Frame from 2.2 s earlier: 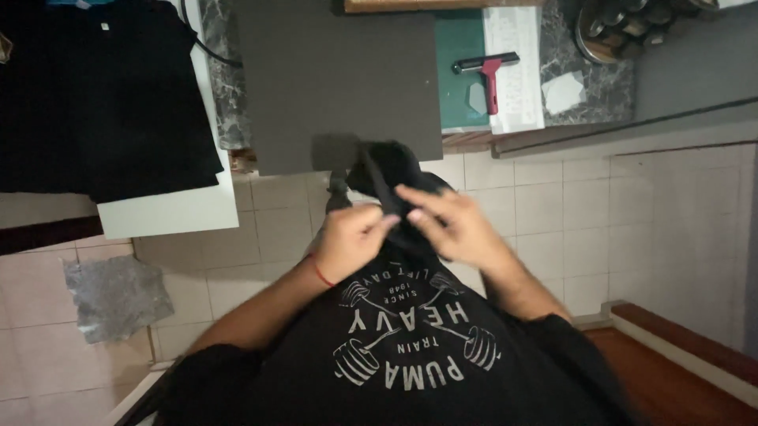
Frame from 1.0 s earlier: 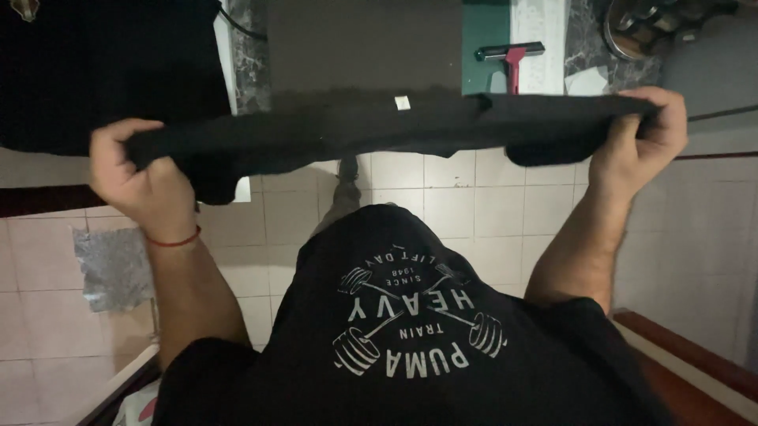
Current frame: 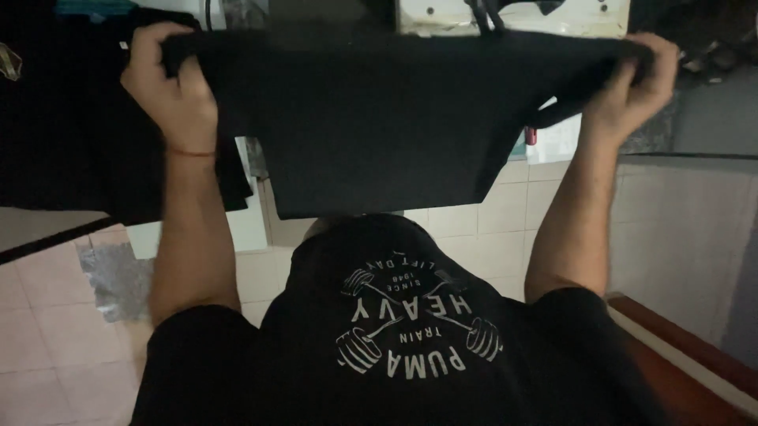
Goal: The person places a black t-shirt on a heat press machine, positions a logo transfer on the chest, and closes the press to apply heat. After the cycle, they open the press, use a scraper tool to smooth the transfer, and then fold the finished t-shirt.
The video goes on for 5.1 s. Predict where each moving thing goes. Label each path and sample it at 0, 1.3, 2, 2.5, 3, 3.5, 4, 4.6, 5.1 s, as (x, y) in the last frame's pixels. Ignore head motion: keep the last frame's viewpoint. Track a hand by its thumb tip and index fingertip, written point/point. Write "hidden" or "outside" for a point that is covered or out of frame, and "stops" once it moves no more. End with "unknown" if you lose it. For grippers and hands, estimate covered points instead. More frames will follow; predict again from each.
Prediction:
black t-shirt: (385, 118) (390, 136) (373, 116) (375, 107) (384, 98) (389, 100) (380, 103) (378, 111) (384, 127)
left hand: (185, 42)/(191, 39) (205, 100)/(209, 82) (231, 42)/(230, 27) (243, 25)/(243, 40) (325, 1)/outside outside (283, 147)/(278, 154) (283, 191)/(288, 196) (260, 61)/(254, 49)
right hand: (634, 55)/(630, 45) (583, 95)/(577, 83) (507, 51)/(507, 57) (504, 50)/(504, 45) (508, 38)/(511, 34) (501, 44)/(509, 41) (495, 128)/(487, 140) (494, 163)/(492, 175) (494, 72)/(486, 66)

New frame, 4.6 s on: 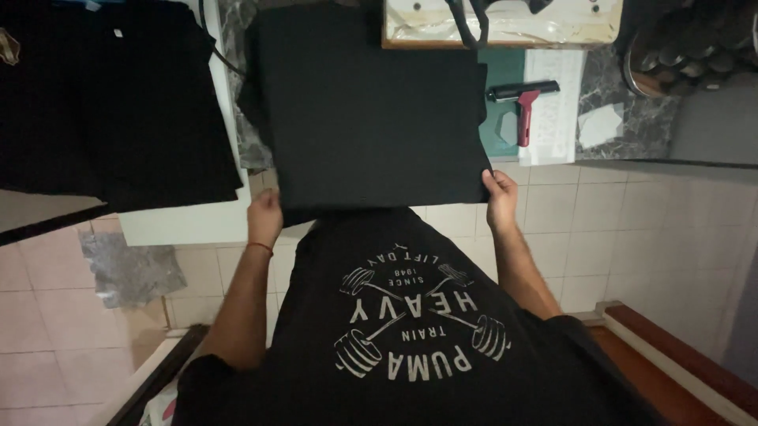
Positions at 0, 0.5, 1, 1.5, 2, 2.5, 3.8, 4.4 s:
black t-shirt: (372, 111) (376, 128) (380, 122) (373, 111) (370, 93) (370, 93) (382, 109) (378, 112)
left hand: (276, 189)/(281, 193) (254, 59)/(249, 46) (249, 32)/(263, 35) (255, 25)/(267, 35) (367, 90)/(338, 40) (338, 130)/(313, 92) (267, 39)/(273, 45) (246, 18)/(256, 21)
right hand: (489, 167)/(486, 179) (491, 75)/(483, 69) (497, 36)/(483, 47) (506, 20)/(492, 29) (433, 91)/(476, 58) (446, 115)/(471, 87) (500, 59)/(488, 60) (506, 53)/(498, 43)

